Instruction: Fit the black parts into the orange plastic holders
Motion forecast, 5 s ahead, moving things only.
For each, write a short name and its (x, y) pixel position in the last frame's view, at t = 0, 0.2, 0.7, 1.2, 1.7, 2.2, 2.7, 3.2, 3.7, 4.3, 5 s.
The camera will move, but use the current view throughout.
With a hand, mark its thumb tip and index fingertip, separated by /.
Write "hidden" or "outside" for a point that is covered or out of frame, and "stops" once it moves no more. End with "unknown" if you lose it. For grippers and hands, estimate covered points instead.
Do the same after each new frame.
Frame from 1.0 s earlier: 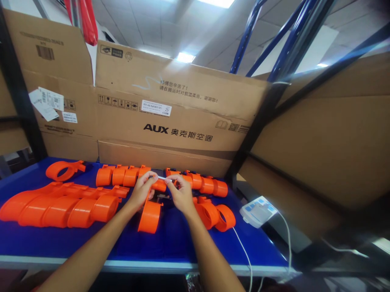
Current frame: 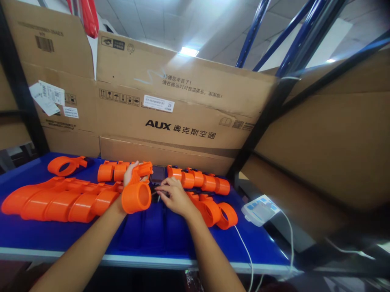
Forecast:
orange plastic tape holder: (136, 193) (139, 194) (151, 191) (150, 168) (87, 168) stops
orange plastic tape holder: (65, 165) (65, 165) (65, 165) (65, 165) (65, 165) (65, 165) (78, 152) (104, 127) (158, 179) (157, 199) (159, 205)
blue plastic guard: hidden hidden hidden hidden hidden hidden hidden (114, 132) (174, 167) (164, 173) (163, 176)
black plastic part: hidden hidden hidden hidden hidden hidden hidden (120, 125) (176, 160) (164, 167) (163, 171)
left hand: (140, 161)/(144, 168) (141, 161)/(142, 167) (141, 162)/(149, 161) (145, 183)/(151, 158) (89, 172)/(95, 159) (88, 158)/(83, 153) unknown
right hand: (159, 192)/(155, 189) (161, 188)/(157, 182) (155, 205)/(159, 176) (171, 189)/(173, 166) (174, 181)/(174, 167) (176, 179)/(174, 169) (175, 177)/(171, 174) (172, 177)/(168, 175) (169, 175)/(169, 183) (167, 179)/(163, 176) (170, 182)/(169, 190)

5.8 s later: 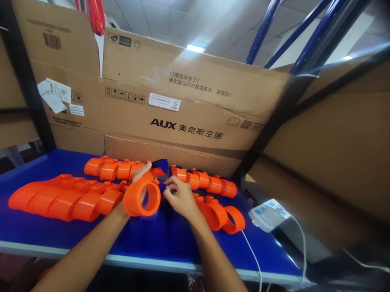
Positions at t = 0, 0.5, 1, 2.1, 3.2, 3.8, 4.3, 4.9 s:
orange plastic tape holder: (143, 196) (135, 196) (148, 203) (161, 214) (156, 209) (150, 215) (149, 210) (153, 213)
blue plastic guard: (161, 167) (155, 161) (163, 172) (164, 182) (164, 181) (180, 183) (181, 190) hidden
black plastic part: (158, 163) (150, 155) (164, 168) (162, 178) (160, 176) (164, 181) (160, 176) (164, 181)
left hand: (148, 162)/(156, 167) (144, 156)/(150, 152) (160, 168)/(162, 164) (168, 180)/(167, 177) (165, 176)/(165, 174) (163, 177)/(164, 177) (158, 172)/(159, 173) (163, 176)/(164, 177)
right hand: (166, 189)/(163, 187) (149, 196)/(148, 197) unknown

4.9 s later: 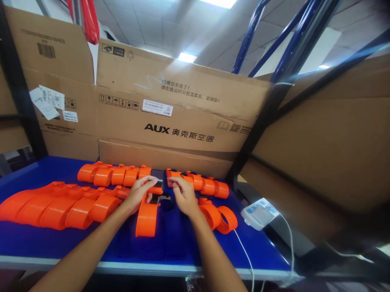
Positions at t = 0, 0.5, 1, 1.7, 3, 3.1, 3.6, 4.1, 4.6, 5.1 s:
orange plastic tape holder: (147, 217) (147, 216) (139, 208) (145, 214) (137, 205) (138, 206) (140, 209) (146, 200) (135, 174) (74, 164)
small silver metal blade: (158, 180) (153, 177) (148, 174) (156, 179) (170, 183) (170, 186) (164, 197) hidden hidden hidden
left hand: (157, 179)/(158, 180) (155, 176)/(157, 179) (144, 167)/(152, 176) (154, 175)/(157, 178) (143, 169)/(146, 173) (143, 169)/(146, 173) (147, 171)/(149, 174) (143, 166)/(149, 166) (131, 184)/(143, 164) (78, 167)/(82, 156)
right hand: (174, 184)/(167, 180) (164, 188)/(159, 181) (165, 190)/(162, 186) (166, 185)/(163, 186) (174, 181)/(175, 184) (173, 183)/(174, 186) (171, 193)/(168, 193) (154, 215)/(153, 185) (161, 188)/(166, 164) (175, 182)/(173, 169)

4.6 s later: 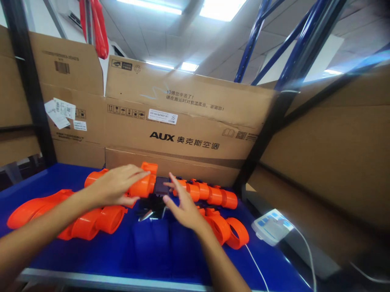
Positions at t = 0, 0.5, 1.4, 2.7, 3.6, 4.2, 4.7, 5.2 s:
orange plastic tape holder: (142, 184) (82, 172) (84, 180) stops
orange plastic tape holder: (179, 187) (176, 186) (173, 176) hidden (154, 200) (164, 212) (166, 212) (144, 200)
blue plastic guard: hidden hidden hidden hidden (162, 175) (168, 184) (169, 183) (156, 171)
black plastic part: hidden hidden (172, 162) hidden (160, 171) (168, 179) (169, 178) (152, 169)
left hand: (136, 193)/(149, 173) (85, 175)/(89, 164) (161, 171)/(162, 165) unknown
right hand: (167, 197)/(172, 173) (180, 190)/(179, 177) (171, 190)/(174, 164) (159, 193)/(159, 204) (175, 181)/(169, 182) (172, 191)/(170, 193) (174, 191)/(171, 194) (177, 197)/(175, 196)

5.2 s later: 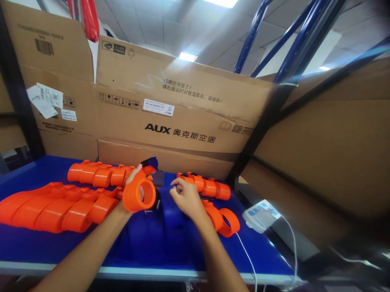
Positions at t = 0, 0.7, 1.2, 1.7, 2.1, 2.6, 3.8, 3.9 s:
orange plastic tape holder: (139, 193) (153, 204) (157, 208) (158, 210) (159, 210) (157, 210) (153, 209) (152, 209)
blue plastic guard: (152, 164) (161, 174) (161, 179) (162, 182) (162, 181) (162, 180) (180, 189) (180, 189)
black plastic part: (147, 161) (161, 170) (160, 175) stops
left hand: (143, 164)/(149, 171) (158, 175)/(156, 173) (163, 179)/(160, 175) (165, 182)/(161, 178) (164, 178)/(161, 178) (163, 178)/(160, 177) (156, 174)/(153, 175) (156, 174)/(153, 175)
right hand: (173, 190)/(170, 188) (173, 189)/(176, 185) (165, 184)/(164, 177) (167, 187)/(166, 178) (170, 188)/(167, 172) (169, 188)/(166, 175) (181, 188)/(178, 191) (181, 187)/(176, 188)

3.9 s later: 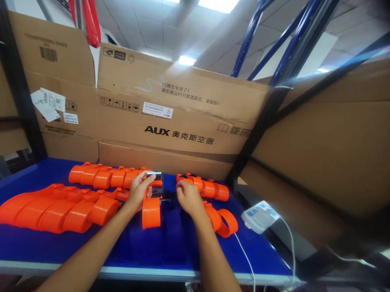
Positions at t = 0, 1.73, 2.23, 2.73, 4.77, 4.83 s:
orange plastic tape holder: (151, 210) (137, 204) (140, 206) hidden (148, 189) (154, 185)
black plastic part: (157, 177) (163, 196) (161, 198) hidden hidden hidden
small silver metal blade: (155, 173) (149, 170) (151, 171) hidden (160, 209) (160, 209)
left hand: (155, 175)/(152, 177) (140, 163)/(151, 177) (144, 166)/(154, 181) unknown
right hand: (179, 188)/(175, 189) (171, 194)/(167, 191) (167, 200)/(163, 198) (169, 184)/(166, 182) (164, 197)/(163, 184) (161, 200)/(162, 179)

